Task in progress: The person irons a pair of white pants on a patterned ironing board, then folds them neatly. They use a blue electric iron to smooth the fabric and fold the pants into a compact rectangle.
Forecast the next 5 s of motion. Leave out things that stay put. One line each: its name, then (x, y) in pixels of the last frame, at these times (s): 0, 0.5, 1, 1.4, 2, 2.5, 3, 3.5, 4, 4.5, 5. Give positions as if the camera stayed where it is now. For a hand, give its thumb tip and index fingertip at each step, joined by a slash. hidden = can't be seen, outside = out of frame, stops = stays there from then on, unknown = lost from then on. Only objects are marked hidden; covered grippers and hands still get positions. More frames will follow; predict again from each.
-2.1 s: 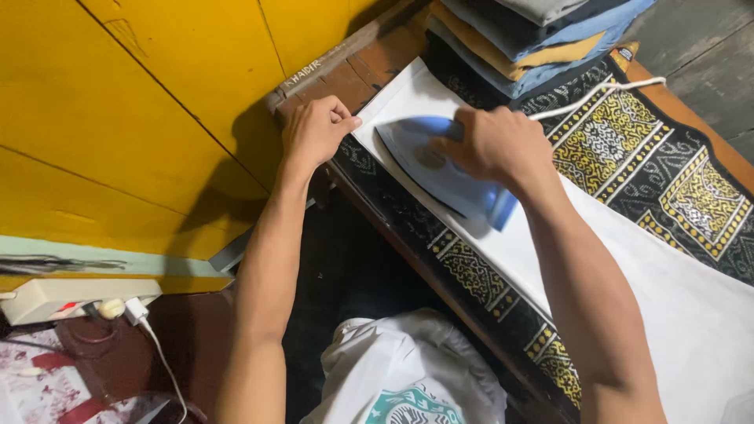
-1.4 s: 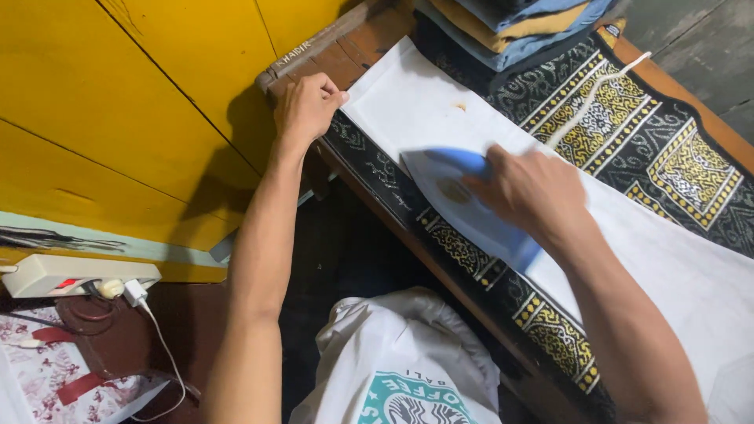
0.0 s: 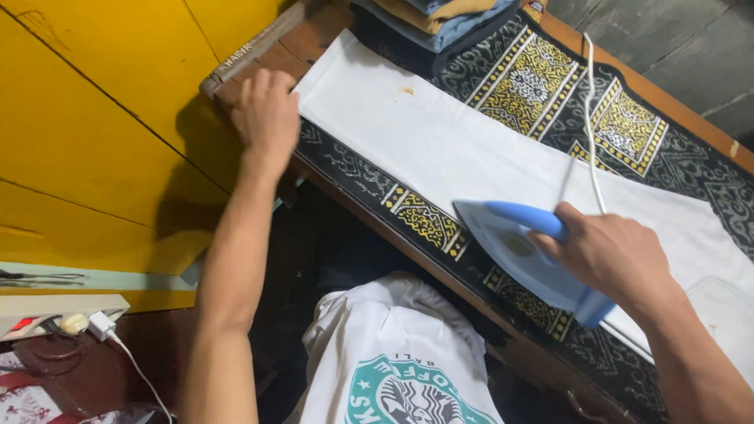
blue electric iron: (530, 257) (498, 214) (407, 116) (413, 116) (519, 172) (418, 85) (491, 142) (522, 149) (512, 128) (678, 227) outside
left hand: (301, 94)/(293, 83) (411, 119)/(403, 87) (350, 84)/(346, 58) (351, 88)/(346, 59) (374, 79)/(371, 57) (358, 72)/(357, 43) (368, 70)/(358, 38) (392, 88)/(384, 61) (397, 85)/(384, 59) (403, 84)/(387, 56) (573, 146)/(583, 118)
right hand: (533, 238)/(568, 235) (502, 197)/(537, 198) (407, 91)/(431, 79) (404, 82)/(430, 75) (515, 157)/(552, 160) (412, 53)/(431, 49) (490, 134)/(516, 123) (527, 145)/(552, 140) (509, 109)/(531, 102) (678, 206)/(712, 218) outside

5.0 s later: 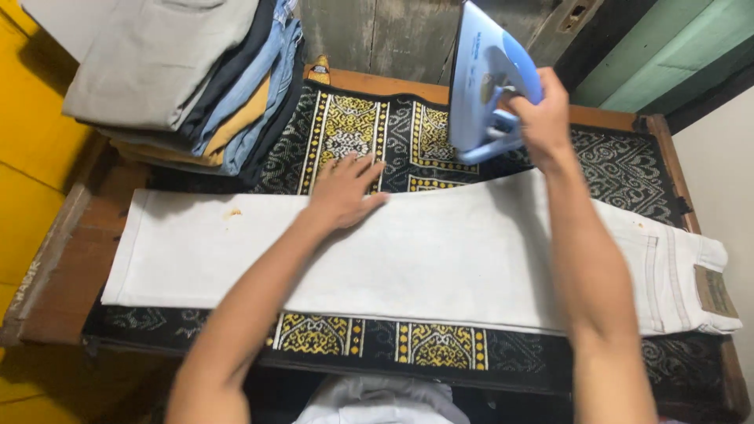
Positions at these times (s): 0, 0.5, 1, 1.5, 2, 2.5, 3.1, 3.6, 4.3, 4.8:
blue electric iron: (489, 88) (479, 78) (469, 92) stops
white pants: (430, 257) (430, 257) (430, 257) (430, 257) (430, 257) (464, 257) (429, 254) (419, 258) (400, 268) (421, 260)
left hand: (390, 196)/(387, 162) (423, 183)/(410, 151) (422, 190)/(412, 159) (435, 204)/(425, 180) (463, 206)/(436, 187) (468, 205)/(441, 187) (510, 344)/(530, 315) (340, 300)/(337, 274) (160, 262)/(116, 255) (185, 241)/(163, 244)
right hand: (507, 96)/(519, 84) (482, 101)/(486, 104) (552, 141)/(575, 129) (602, 162)/(612, 149) (685, 283)/(719, 277) (717, 307)/outside (701, 319)/(753, 322) (445, 235)/(445, 217) (420, 217)/(419, 201) (690, 278)/(735, 292)

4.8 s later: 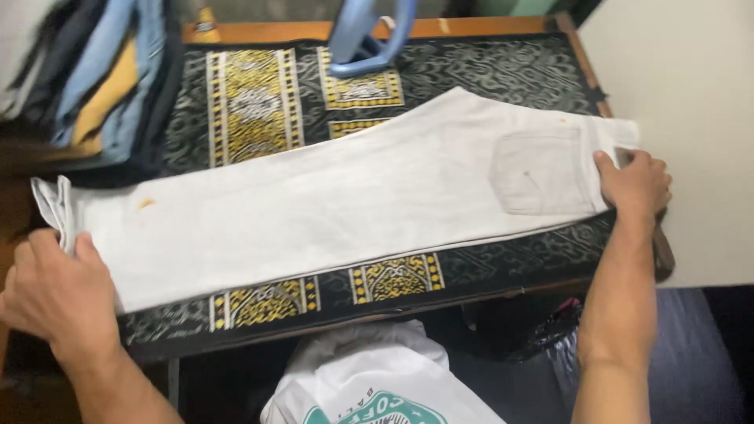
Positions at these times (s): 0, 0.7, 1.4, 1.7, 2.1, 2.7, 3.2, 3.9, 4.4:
white pants: (359, 198) (381, 188) (390, 185) (391, 185) (382, 187) (375, 200) (377, 192) (379, 187) (388, 200)
left hand: (86, 239)/(56, 247) (429, 117)/(402, 100) (423, 103)/(395, 111) (403, 112)/(373, 117) (307, 145)/(280, 151) (135, 193)/(130, 177) (389, 131)/(383, 118) (384, 123)/(380, 107) (425, 146)/(437, 141)
right hand: (598, 152)/(634, 156) (624, 170)/(656, 167) (622, 169)/(660, 160) (619, 176)/(650, 163) (617, 169)/(657, 158) (456, 110)/(460, 79) (460, 102)/(460, 86) (479, 106)/(476, 86) (488, 152)/(493, 150)

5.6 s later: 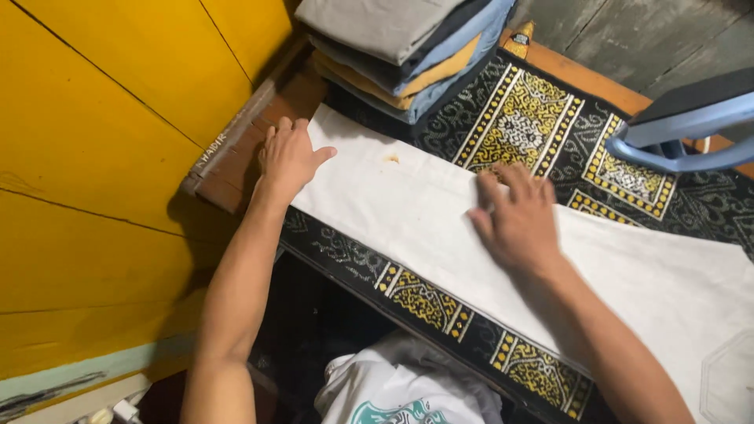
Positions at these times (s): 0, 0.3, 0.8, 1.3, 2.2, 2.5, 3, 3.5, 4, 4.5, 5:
white pants: (554, 277) (554, 277) (559, 271) (580, 283) (627, 335) (631, 325) (645, 335) (653, 332) (656, 336) (629, 321) (633, 318)
left hand: (333, 153)/(304, 125) (334, 148)/(302, 131) (327, 167)/(311, 163) (555, 260)/(569, 231) (560, 245)/(573, 223) (591, 224)/(562, 201) (588, 236)/(566, 214) (573, 245)/(573, 210) (606, 252)/(565, 224) (540, 239)/(545, 205) (456, 277)/(481, 270)
right hand: (468, 212)/(475, 171) (438, 231)/(445, 191) (439, 228)/(447, 191) (584, 218)/(541, 217) (692, 333)/(697, 315) (701, 329)/(707, 306) (697, 332)/(705, 309) (724, 349)/(726, 324) (743, 353)/(745, 324) (665, 315)/(661, 292) (665, 322)/(682, 294)

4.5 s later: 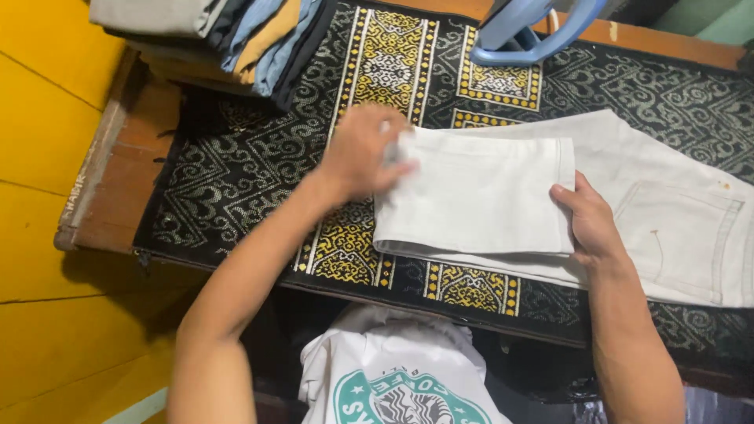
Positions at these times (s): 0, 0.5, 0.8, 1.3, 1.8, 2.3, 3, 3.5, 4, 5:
white pants: (554, 206) (554, 206) (556, 206) (562, 209) (564, 203) (565, 202) (561, 201) (559, 211) (579, 212) (576, 196)
left hand: (418, 164)/(411, 130) (361, 230)/(378, 214) (432, 200)/(436, 163) (435, 239)/(425, 186) (461, 202)/(468, 164) (512, 187)/(528, 174) (551, 161)/(556, 154) (549, 147)/(537, 145) (518, 150)/(515, 131) (507, 165)/(506, 155)
right hand: (554, 188)/(549, 170) (557, 194)/(566, 164) (556, 198)/(565, 165) (550, 199)/(568, 163) (550, 194)/(566, 174) (610, 138)/(621, 115) (596, 180)/(592, 153) (581, 198)/(577, 182) (547, 163)/(558, 146) (552, 168)/(551, 163)

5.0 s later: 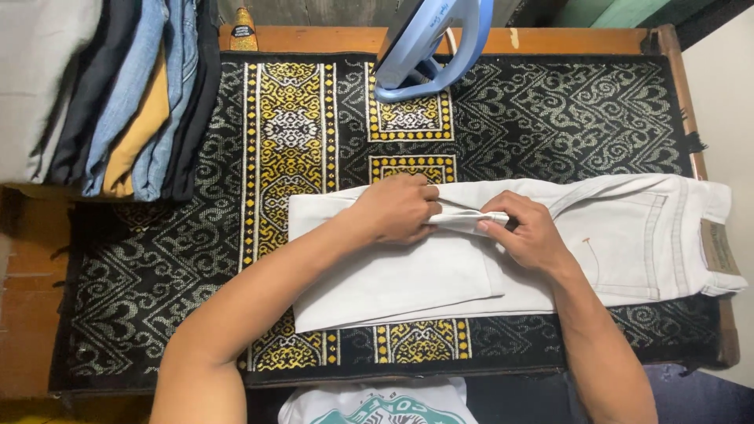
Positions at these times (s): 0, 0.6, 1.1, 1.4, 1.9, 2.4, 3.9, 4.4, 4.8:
left hand: (433, 228)/(432, 212) (406, 191)/(409, 176) (414, 213)/(420, 212) (409, 203)/(390, 212) (368, 233)/(359, 225) (376, 227)/(374, 197) (372, 222)/(358, 201) (373, 226)/(355, 224) (378, 221)/(354, 215)
right hand: (479, 221)/(477, 214) (472, 239)/(481, 238) (478, 222)/(482, 214) (478, 200)/(482, 182) (478, 206)/(479, 194) (491, 206)/(493, 193) (481, 206)/(486, 195) (480, 204)/(487, 192) (484, 201)/(490, 187)

